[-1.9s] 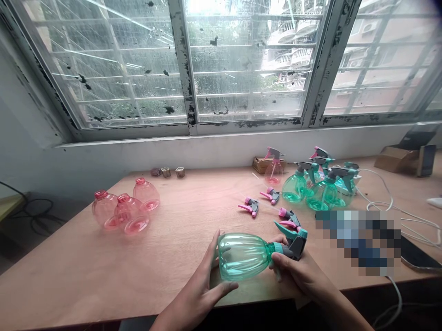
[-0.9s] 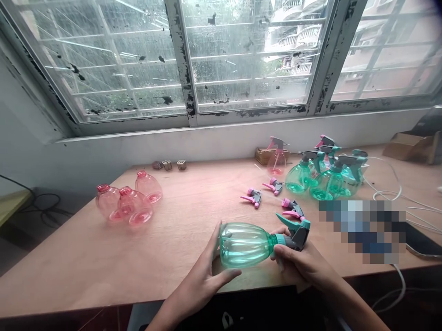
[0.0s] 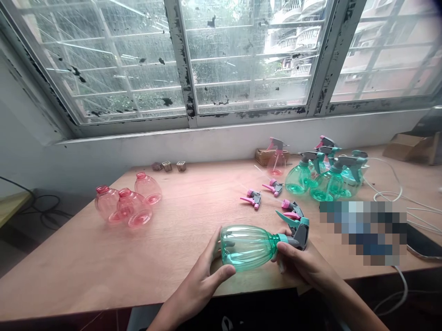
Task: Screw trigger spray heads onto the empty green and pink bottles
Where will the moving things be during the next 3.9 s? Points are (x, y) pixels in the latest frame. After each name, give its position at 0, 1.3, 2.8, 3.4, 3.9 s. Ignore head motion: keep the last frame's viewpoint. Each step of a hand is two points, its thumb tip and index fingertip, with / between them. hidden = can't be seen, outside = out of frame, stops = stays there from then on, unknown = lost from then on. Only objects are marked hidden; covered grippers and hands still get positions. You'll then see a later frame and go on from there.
green spray bottle with teal trigger head: (256, 246) (257, 237) (258, 238) (256, 248) (257, 248)
left hand: (235, 266)/(224, 226) (231, 252)/(230, 227) (226, 254)/(228, 244) (225, 262)/(220, 232) (229, 266)/(221, 225)
right hand: (276, 241)/(277, 243) (277, 237)/(281, 242) (277, 242)/(280, 251) (276, 244)/(281, 258) (275, 243)/(283, 263)

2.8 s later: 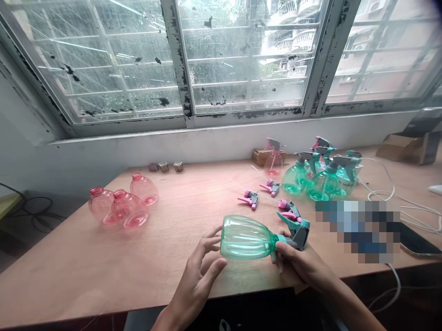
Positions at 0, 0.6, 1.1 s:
green spray bottle with teal trigger head: (256, 238) (254, 248) (254, 249)
left hand: (224, 256)/(225, 245) (223, 263)/(217, 233) (227, 268)/(218, 225)
right hand: (274, 242)/(277, 251) (274, 244)/(279, 258) (273, 244)/(280, 264)

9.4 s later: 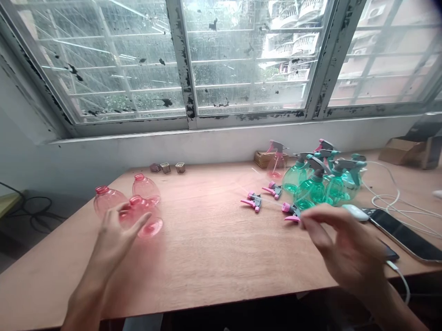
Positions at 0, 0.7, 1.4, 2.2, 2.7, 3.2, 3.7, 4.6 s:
translucent pink bottle: (142, 215) (230, 242) (232, 246) (238, 248) (242, 248) (245, 246) (243, 245) (243, 249)
pink and grey trigger spray head: (292, 213) (296, 218) (294, 228) (292, 244) (294, 244) (296, 241) (296, 243) (300, 245)
left hand: (148, 210)/(132, 203) (232, 264)/(217, 228) (229, 264)/(218, 225) (224, 253)/(215, 226) (234, 271)/(216, 224) (236, 271)/(219, 224) (235, 271)/(215, 224) (237, 274)/(219, 226)
right hand: (301, 222)/(295, 217) (292, 220)/(289, 208) unknown

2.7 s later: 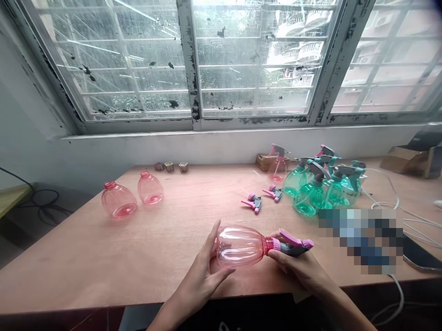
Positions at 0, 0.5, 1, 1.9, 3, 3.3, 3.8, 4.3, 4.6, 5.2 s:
left hand: (233, 266)/(218, 222) (235, 266)/(220, 222) (234, 267)/(217, 222) (236, 269)/(220, 224) (236, 269)/(218, 222) (237, 272)/(217, 222) (238, 274)/(218, 224) (239, 271)/(222, 225) stops
right hand: (268, 250)/(270, 246) (272, 245)/(268, 240) (271, 248)/(269, 246) (272, 249)/(269, 245) (270, 250)/(267, 249) (270, 250)/(268, 251) (272, 249)/(270, 252) (272, 248)/(272, 256) (273, 247)/(270, 244) (272, 248)/(269, 247)

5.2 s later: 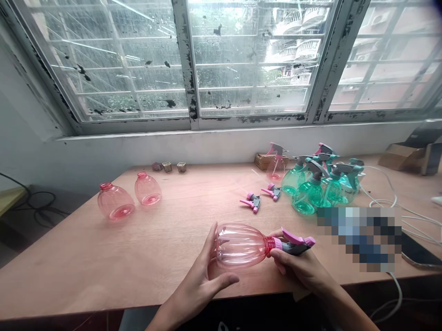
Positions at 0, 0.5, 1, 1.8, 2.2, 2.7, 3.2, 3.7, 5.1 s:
left hand: (235, 270)/(216, 222) (235, 272)/(215, 222) (234, 269)/(216, 223) (235, 269)/(219, 225) (238, 274)/(217, 225) (238, 273)/(215, 221) (237, 275)/(216, 221) (235, 273)/(216, 222) (236, 280)/(215, 224)

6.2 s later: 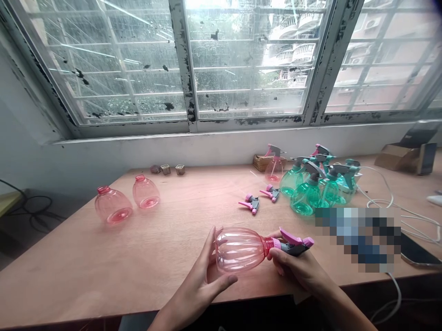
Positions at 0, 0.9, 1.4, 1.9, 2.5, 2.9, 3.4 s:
left hand: (234, 275)/(215, 227) (233, 272)/(216, 225) (235, 276)/(214, 225) (234, 273)/(214, 225) (232, 270)/(213, 225) (232, 270)/(215, 226) (231, 266)/(218, 226)
right hand: (271, 248)/(267, 242) (270, 249)/(266, 245) (270, 248)/(266, 244) (269, 249)/(268, 252) stops

